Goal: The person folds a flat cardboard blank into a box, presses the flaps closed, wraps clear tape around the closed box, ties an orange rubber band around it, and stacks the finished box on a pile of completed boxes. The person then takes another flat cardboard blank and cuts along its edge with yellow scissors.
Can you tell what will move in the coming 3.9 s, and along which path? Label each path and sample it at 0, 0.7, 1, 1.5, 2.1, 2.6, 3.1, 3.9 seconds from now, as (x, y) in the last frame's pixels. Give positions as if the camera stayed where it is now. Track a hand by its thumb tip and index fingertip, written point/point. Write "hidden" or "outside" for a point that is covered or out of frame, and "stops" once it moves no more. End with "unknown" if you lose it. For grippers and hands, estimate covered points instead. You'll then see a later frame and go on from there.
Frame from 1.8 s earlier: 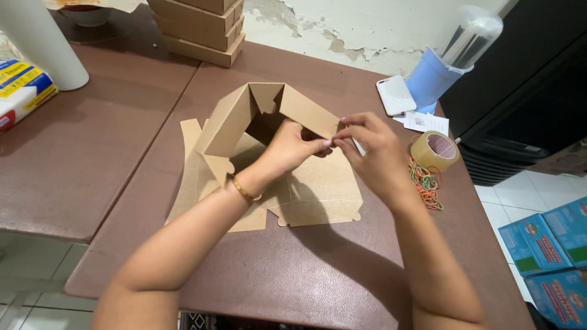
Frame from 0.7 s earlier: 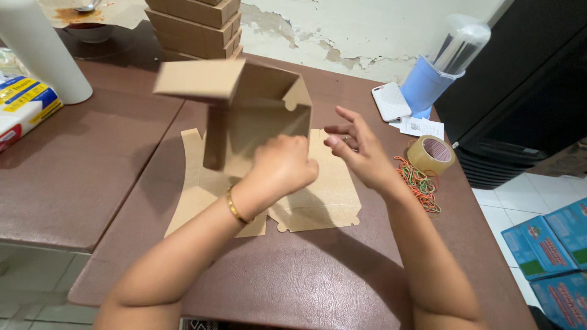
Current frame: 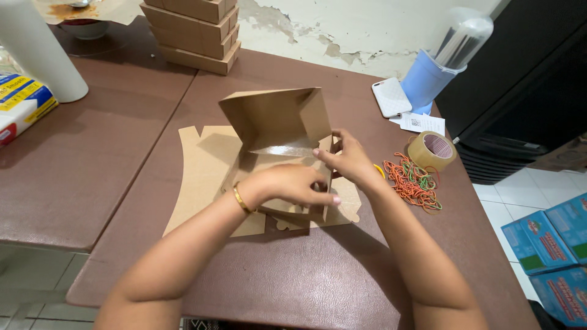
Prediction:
brown cardboard box with hinged lid: (280, 148) (271, 155) (284, 154) (297, 150) (300, 143) stops
left hand: (336, 203)/(316, 198) (301, 125)/(298, 102) (302, 119)/(297, 109) (318, 127)/(319, 111) (319, 128)/(318, 109) (323, 131)/(325, 110) (319, 133)/(320, 134) (324, 132)/(324, 132)
right hand: (315, 152)/(328, 133) (327, 144)/(325, 128) (335, 142)/(340, 124) (334, 149)/(347, 139) (336, 138)/(349, 134) (336, 136)/(349, 135) (333, 136)/(346, 135) (332, 136)/(344, 135)

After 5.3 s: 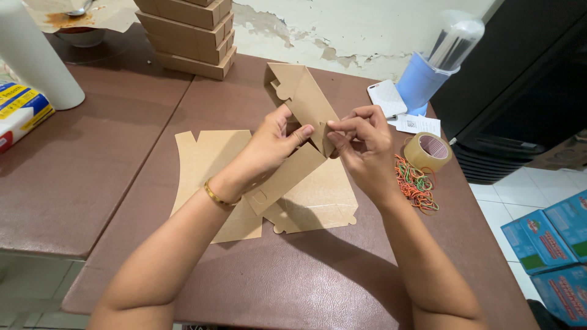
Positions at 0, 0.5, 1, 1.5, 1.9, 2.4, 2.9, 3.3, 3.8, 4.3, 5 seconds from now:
brown cardboard box with hinged lid: (298, 139) (290, 147) (257, 152) (229, 143) (233, 141) (237, 139) (236, 144) (236, 150) (236, 143) (230, 146) (233, 151)
left hand: (313, 127)/(318, 113) (308, 158)/(306, 153) (284, 161)/(292, 145) (293, 141)/(288, 143) (288, 139)/(282, 146) (287, 140)/(282, 143) (283, 134)/(284, 136) (289, 135)/(290, 135) (294, 145)/(294, 139) (297, 152)/(299, 145) (293, 149)/(297, 143)
right hand: (330, 134)/(331, 126) (330, 141)/(338, 98) (315, 160)/(306, 131) (310, 147)/(313, 139) (313, 150)/(308, 144) (318, 152)/(305, 147) (313, 160)/(301, 152) (305, 161)/(306, 150) (309, 169)/(315, 160) (306, 175)/(313, 168) (309, 176)/(313, 168)

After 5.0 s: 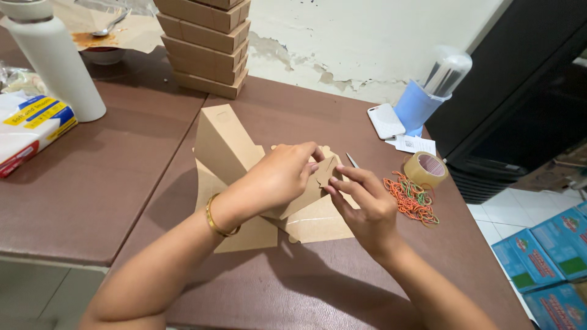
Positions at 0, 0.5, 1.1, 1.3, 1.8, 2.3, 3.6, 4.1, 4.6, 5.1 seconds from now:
brown cardboard box with hinged lid: (262, 165) (260, 169) (271, 166) (273, 165) (266, 163) (310, 184) (373, 179) (376, 177) (344, 207) (344, 208)
left hand: (316, 164)/(319, 158) (312, 163)/(315, 157) (314, 174)/(327, 165) (316, 173)/(326, 163) (315, 163)/(323, 158) (319, 165)/(338, 146) (349, 250)/(342, 137) (332, 185)/(329, 121) (324, 172)/(321, 172) (318, 175)/(315, 180)
right hand: (329, 188)/(335, 181) (325, 183)/(331, 176) (334, 208)/(332, 165) (330, 197)/(331, 163) (330, 186)/(333, 182) (340, 199)/(339, 177) (346, 178)/(347, 150) (396, 162)/(391, 147) (350, 188)/(341, 169) (347, 175)/(345, 179)

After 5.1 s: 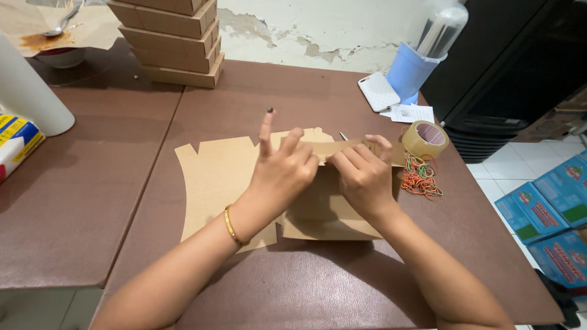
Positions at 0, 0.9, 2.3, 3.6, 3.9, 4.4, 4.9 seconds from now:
brown cardboard box with hinged lid: (335, 192) (328, 194) (306, 183) (304, 177) (303, 173) (300, 165) (298, 192)
left hand: (304, 160)/(301, 166) (294, 155)/(295, 161) (276, 135)/(277, 143) (265, 132)/(271, 137) (260, 128)/(264, 136) (258, 116)/(256, 132) (277, 132)/(277, 136)
right hand: (335, 157)/(333, 161) (343, 156)/(340, 157) (349, 147)/(340, 147) (360, 147)/(358, 149) (358, 143)/(354, 138) (357, 143)/(349, 130) (377, 133)/(375, 99)

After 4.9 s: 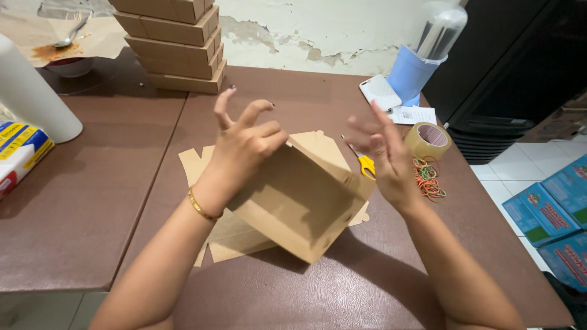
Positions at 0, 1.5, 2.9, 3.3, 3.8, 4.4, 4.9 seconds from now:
brown cardboard box with hinged lid: (298, 194) (296, 196) (309, 164) (308, 146) (314, 135) (294, 135) (307, 122)
left hand: (276, 135)/(276, 139) (283, 147)/(289, 141) (272, 132)/(279, 119) (260, 118)/(272, 111) (256, 126)/(266, 122) (249, 115)/(257, 123) (325, 185)/(306, 121)
right hand: (375, 135)/(374, 101) (321, 183)/(321, 168) (356, 140)/(348, 139) (379, 130)/(353, 148) (382, 124)/(378, 115) (337, 166)/(339, 124) (327, 167)/(341, 121)

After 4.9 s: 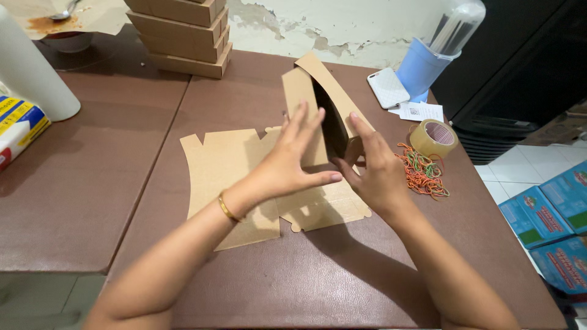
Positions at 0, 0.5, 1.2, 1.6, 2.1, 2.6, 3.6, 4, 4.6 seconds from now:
brown cardboard box with hinged lid: (319, 115) (316, 134) (305, 143) (312, 140) (328, 147) (308, 131) (313, 136) (307, 139) (295, 138)
roll of clear tape: (434, 138) (434, 138) (434, 138) (434, 138) (434, 138) (431, 138) (440, 115) (370, 127) (337, 139)
left hand: (333, 180)/(317, 114) (323, 167)/(320, 135) (318, 174)/(311, 141) (318, 173)/(309, 140) (293, 160)/(306, 119) (286, 155)/(299, 126) (291, 157)/(306, 138) (300, 163)/(307, 152) (299, 164)/(306, 149)
right hand: (337, 162)/(355, 116) (333, 172)/(340, 132) (330, 185)/(325, 145) (329, 169)/(340, 136) (357, 171)/(363, 123) (429, 145)/(442, 126) (434, 130)/(440, 125) (403, 124)/(389, 119) (363, 122)/(360, 116)

